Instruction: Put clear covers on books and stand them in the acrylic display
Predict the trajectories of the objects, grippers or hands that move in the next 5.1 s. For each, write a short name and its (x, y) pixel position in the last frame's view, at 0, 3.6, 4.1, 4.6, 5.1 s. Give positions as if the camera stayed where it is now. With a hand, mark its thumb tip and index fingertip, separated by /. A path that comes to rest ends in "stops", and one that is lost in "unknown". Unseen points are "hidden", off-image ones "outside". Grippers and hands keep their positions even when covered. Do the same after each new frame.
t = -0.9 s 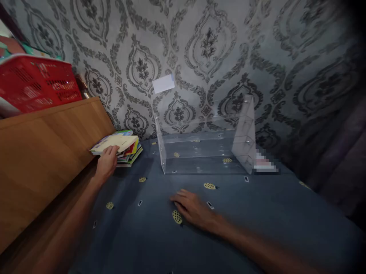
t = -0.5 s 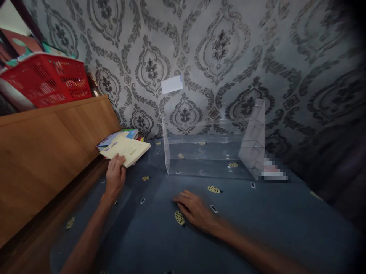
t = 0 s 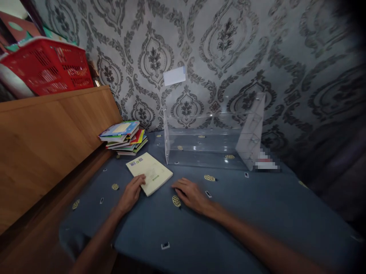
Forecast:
cream and green paperback book: (149, 173) (150, 175) (150, 174) (183, 201) (185, 204)
left hand: (140, 185)/(146, 185) (152, 170)/(153, 169) (143, 163)/(140, 159) (160, 171)/(158, 175) (163, 175)/(161, 175)

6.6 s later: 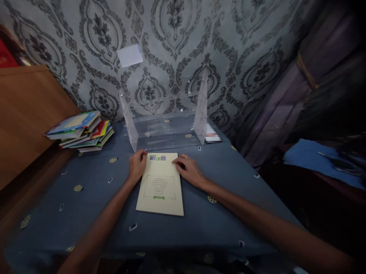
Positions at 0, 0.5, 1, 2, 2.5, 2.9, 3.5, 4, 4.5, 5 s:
cream and green paperback book: (161, 182) (163, 175) (163, 176) (163, 176) (162, 174) stops
left hand: (144, 155)/(148, 156) (144, 156)/(148, 156) (148, 158)/(153, 156) (161, 166)/(167, 160) (174, 202)/(182, 193) (175, 207)/(182, 190) (176, 202)/(182, 187) (161, 173)/(164, 164) (154, 162)/(157, 157) (170, 188)/(176, 183)
right hand: (177, 165)/(171, 164) (176, 158)/(170, 158) (156, 164)/(152, 157) (172, 159)/(167, 153) (171, 159)/(167, 153) (171, 159)/(166, 152) (172, 158)/(167, 151) (175, 164)/(169, 158) (177, 167)/(170, 161) (176, 167)/(171, 161)

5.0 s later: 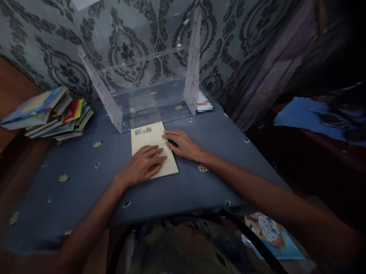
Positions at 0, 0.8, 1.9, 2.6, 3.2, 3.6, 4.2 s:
left hand: (161, 165)/(166, 159) (148, 150)/(153, 145) (149, 151)/(154, 145) (147, 150)/(149, 142) (147, 147)/(144, 138) stops
right hand: (167, 143)/(161, 138) (150, 195)/(141, 185) (161, 141)/(154, 135) (160, 134)/(155, 129) (163, 137)/(158, 132) (165, 148)/(159, 144) (170, 140)/(164, 135)

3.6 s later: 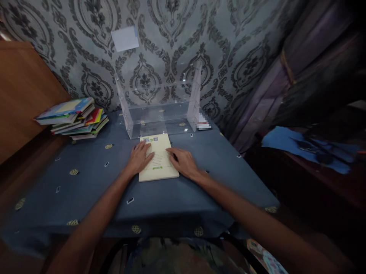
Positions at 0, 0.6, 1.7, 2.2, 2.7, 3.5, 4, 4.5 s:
left hand: (153, 153)/(151, 146) (152, 153)/(150, 145) (150, 151)/(151, 146) (147, 150)/(150, 146) (146, 149)/(150, 145) (140, 149)/(143, 140) (143, 143)/(142, 138) (148, 144)/(145, 138)
right hand: (170, 155)/(165, 151) (174, 148)/(169, 144) (172, 153)/(166, 151) (172, 152)/(167, 150) (173, 153)/(167, 152) (167, 147)/(162, 144) (168, 147)/(163, 143) (168, 147)/(167, 134)

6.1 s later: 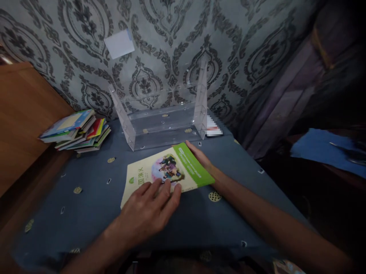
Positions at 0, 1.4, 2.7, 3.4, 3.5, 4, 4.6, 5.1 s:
cream and green paperback book: (165, 173) (160, 178) (161, 180) (161, 178) (162, 176) (162, 173) stops
left hand: (165, 201)/(186, 186) (141, 176)/(146, 173) (140, 165)/(144, 160) (142, 163)/(147, 163) (143, 162)/(149, 162) (142, 158)/(148, 155) (143, 157)/(147, 155) (147, 157)/(151, 152)
right hand: (181, 141)/(170, 153) (179, 177)/(176, 180) (159, 160)/(156, 160) (171, 160)/(164, 157) (171, 160)/(165, 156) (170, 157)/(165, 153) (172, 154)/(167, 151) (175, 152)/(168, 148)

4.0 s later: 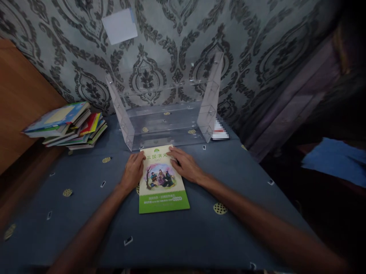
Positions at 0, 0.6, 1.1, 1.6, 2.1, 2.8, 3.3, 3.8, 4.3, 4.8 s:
left hand: (141, 160)/(147, 157) (141, 159)/(146, 157) (145, 159)/(150, 153) (165, 157)/(174, 151) (165, 164)/(178, 157) (169, 202)/(187, 200) (165, 212)/(180, 204) (148, 215)/(158, 206) (151, 210)/(157, 205) (156, 179)/(155, 176)
right hand: (171, 160)/(165, 155) (173, 157)/(168, 153) (177, 156)/(170, 150) (179, 155)/(170, 147) (179, 155)/(171, 147) (178, 155)/(170, 148) (174, 161)/(168, 153) (149, 226)/(138, 200) (174, 203)/(164, 183) (175, 187)/(168, 175)

